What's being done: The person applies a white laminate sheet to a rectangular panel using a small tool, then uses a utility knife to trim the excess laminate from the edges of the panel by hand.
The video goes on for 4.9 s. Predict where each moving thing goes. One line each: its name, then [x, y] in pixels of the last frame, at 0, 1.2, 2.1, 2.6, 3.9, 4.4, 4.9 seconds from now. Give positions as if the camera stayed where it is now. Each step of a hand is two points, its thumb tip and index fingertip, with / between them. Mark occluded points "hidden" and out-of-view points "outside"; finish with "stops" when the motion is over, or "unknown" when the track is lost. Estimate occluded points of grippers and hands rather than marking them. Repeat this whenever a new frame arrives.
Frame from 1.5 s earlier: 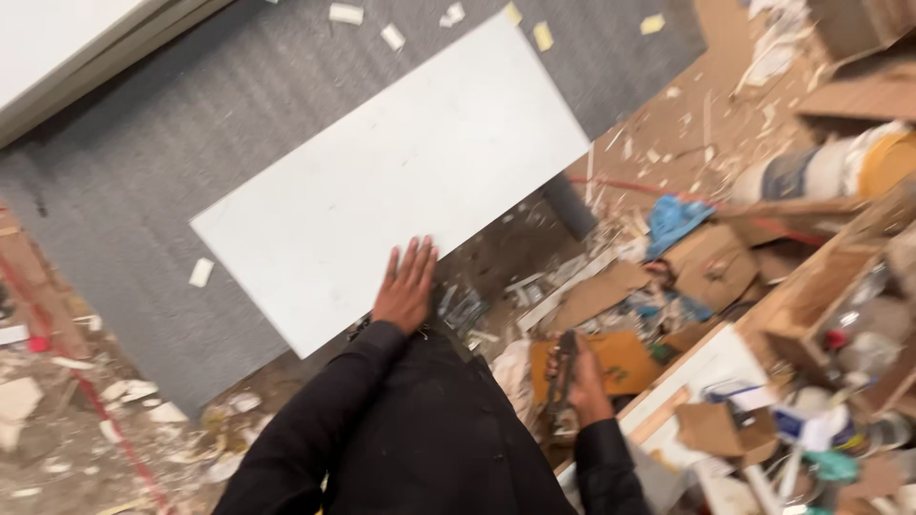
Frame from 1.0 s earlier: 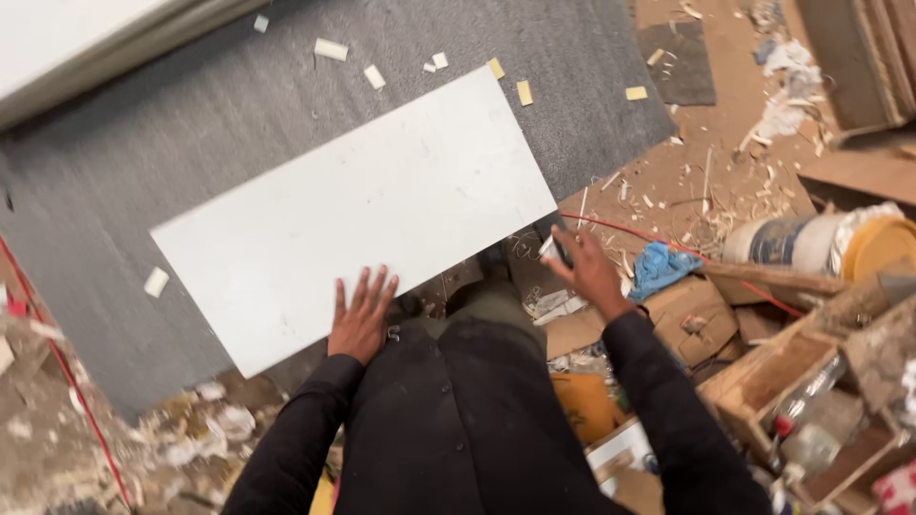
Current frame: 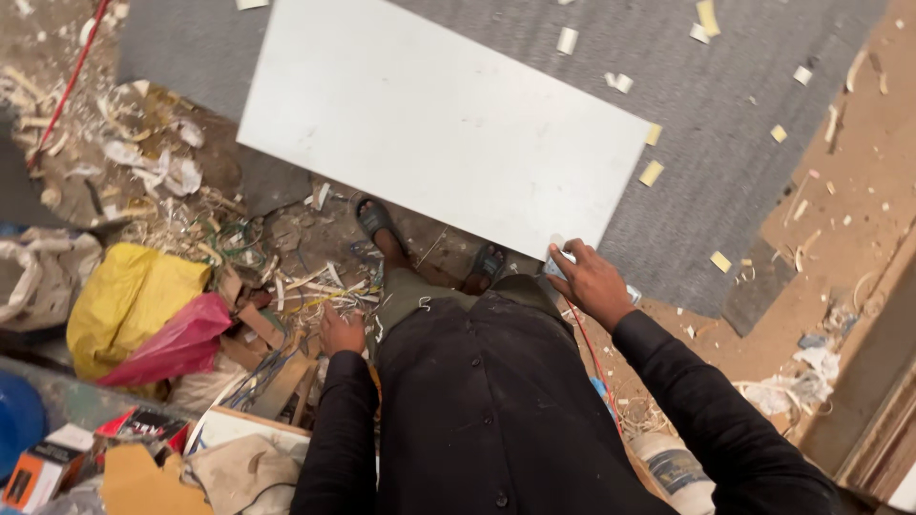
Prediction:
white laminated rectangular panel: [437, 126] [437, 126] [437, 126] [453, 103] outside outside [588, 27]
slotted metal trimming blade: [580, 276] [300, 113] [356, 70] [607, 226] outside [677, 30] [585, 46]
left hand: [359, 307]/[322, 294] [257, 194]/[257, 195] [237, 94]/[248, 92] [279, 100]/[302, 105] [464, 25]/[455, 42] outside [659, 3]/[645, 12]
right hand: [548, 278]/[553, 248] [273, 123]/[270, 88] [323, 55]/[354, 49] [603, 204]/[616, 215] outside outside/[689, 1] [501, 140]/[513, 160]

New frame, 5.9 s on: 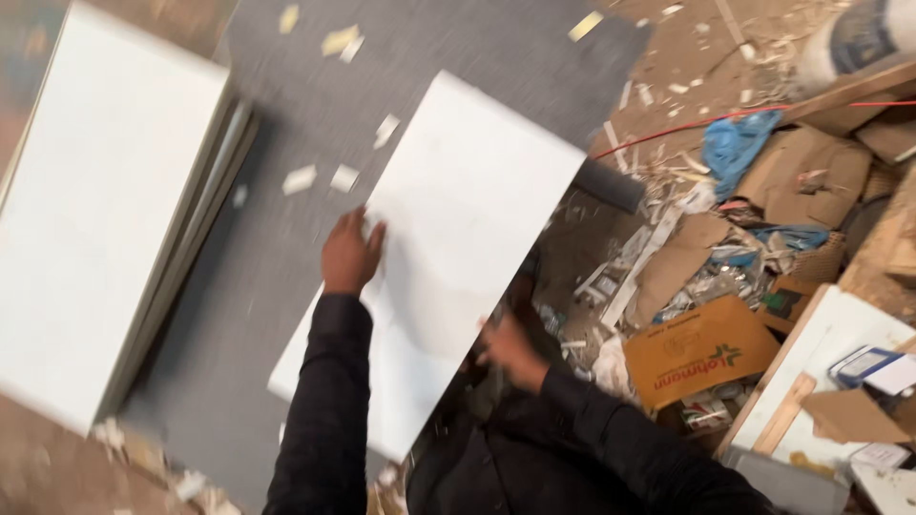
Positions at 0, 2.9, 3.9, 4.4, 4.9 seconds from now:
white laminated rectangular panel: [426, 265] [416, 319] [459, 295] hidden hidden
slotted metal trimming blade: [490, 326] [420, 433] [431, 446] [448, 425] [478, 377]
left hand: [380, 229]/[360, 212] [395, 270]/[372, 261] [427, 284]/[381, 247] unknown
right hand: [479, 326]/[488, 314] [447, 420]/[452, 419] [462, 426]/[471, 424] [473, 411]/[476, 414] [518, 360]/[517, 363]

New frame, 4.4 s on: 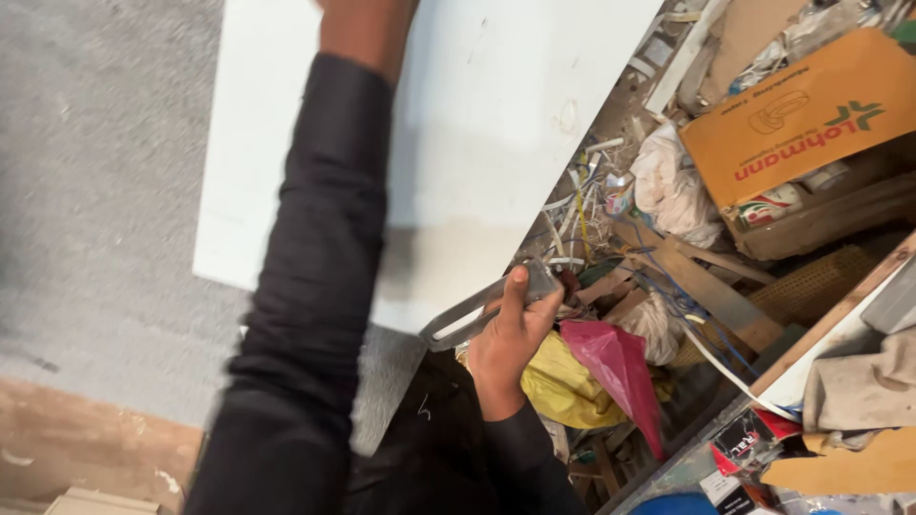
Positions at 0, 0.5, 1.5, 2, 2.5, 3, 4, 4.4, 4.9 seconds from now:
white laminated rectangular panel: hidden hidden outside outside outside [357, 24] [326, 92] [335, 64] [329, 37]
slotted metal trimming blade: [490, 306] [512, 225] outside outside outside outside [491, 182] outside outside
right hand: [520, 276]/[523, 276] [570, 176]/[566, 182] outside outside outside outside [499, 181]/[498, 183] outside outside

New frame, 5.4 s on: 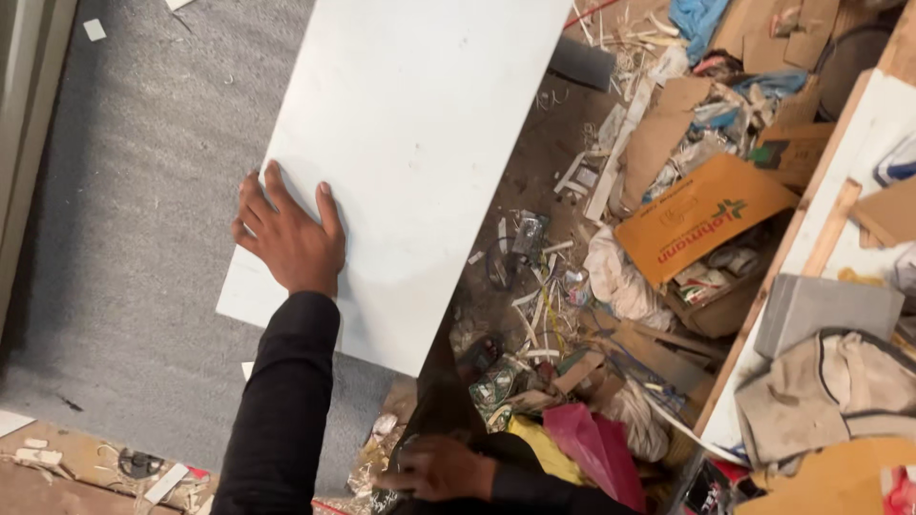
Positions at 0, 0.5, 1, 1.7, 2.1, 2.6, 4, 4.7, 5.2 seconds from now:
white laminated rectangular panel: [401, 136] [402, 157] [420, 165] [427, 195] [419, 170] [435, 144] [397, 157] [384, 213] [384, 175]
slotted metal trimming blade: [392, 472] [550, 101] [411, 440] [437, 395] [446, 357] [554, 149] [489, 435] [406, 429] [472, 298]
left hand: [326, 194]/[273, 171] [331, 195]/[277, 171] [352, 178]/[304, 152] [363, 179]/[315, 156] [350, 181]/[300, 157] [353, 200]/[303, 173] [330, 198]/[277, 174] [331, 211]/[276, 187] [330, 217]/[276, 194]
right hand: [414, 470]/[402, 464] [532, 94]/[542, 63] [418, 425]/[394, 405] [439, 406]/[428, 383] [427, 358]/[416, 320] [531, 158]/[523, 122] [471, 387]/[465, 376] [396, 396]/[429, 369] [456, 273]/[483, 253]

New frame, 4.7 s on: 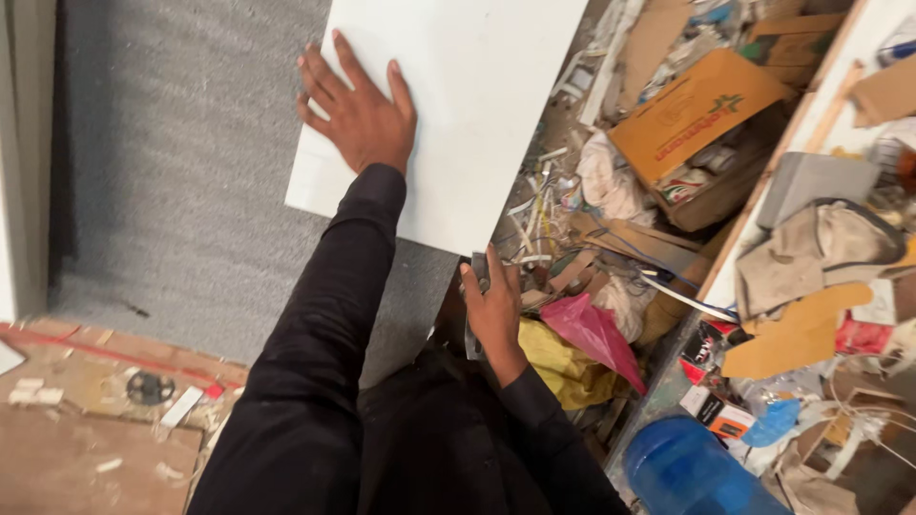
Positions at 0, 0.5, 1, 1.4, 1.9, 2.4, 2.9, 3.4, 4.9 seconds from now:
white laminated rectangular panel: [447, 64] [448, 16] outside outside outside outside [460, 54] [458, 64] [552, 165]
slotted metal trimming blade: [477, 298] [532, 165] [614, 14] outside outside outside outside outside [693, 78]
left hand: [389, 65]/[332, 33] [390, 70]/[332, 42] [396, 55]/[344, 22] [395, 47]/[347, 16] [399, 42]/[352, 13] [397, 57]/[350, 29] [415, 117]/[364, 119] [438, 125]/[389, 142] [532, 302]/[529, 282]
right hand: [465, 265]/[493, 240] [517, 136]/[540, 117] outside outside outside outside outside outside [686, 92]/[685, 38]

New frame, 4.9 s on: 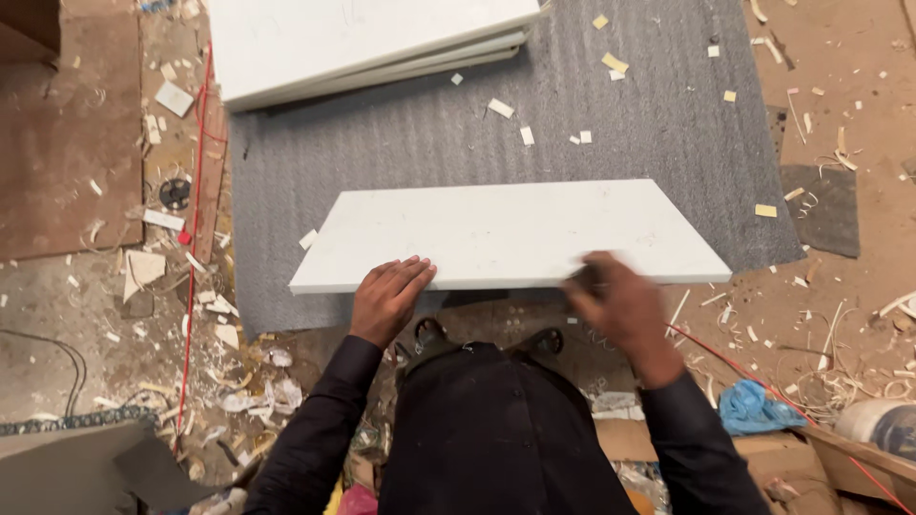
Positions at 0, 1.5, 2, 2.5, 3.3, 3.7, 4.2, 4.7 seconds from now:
white laminated rectangular panel: [504, 236] [343, 198] [500, 158] [507, 237] [519, 226] [537, 208] [527, 191] [518, 178]
slotted metal trimming blade: [587, 282] [539, 214] [560, 254] [543, 302] [524, 304] [541, 291] [455, 335] [344, 317]
left hand: [417, 282]/[431, 268] [380, 252]/[392, 239] [424, 157]/[391, 142] [514, 189]/[487, 163] [468, 178]/[465, 147] [441, 146]/[447, 137] [422, 156]/[422, 134] [441, 155]/[430, 122]
right hand: [579, 285]/[599, 261] [500, 239]/[513, 204] [545, 229]/[555, 228] [527, 288]/[531, 294] [531, 285]/[536, 288] [546, 272]/[551, 279] [475, 317]/[476, 322] [375, 317]/[368, 313]

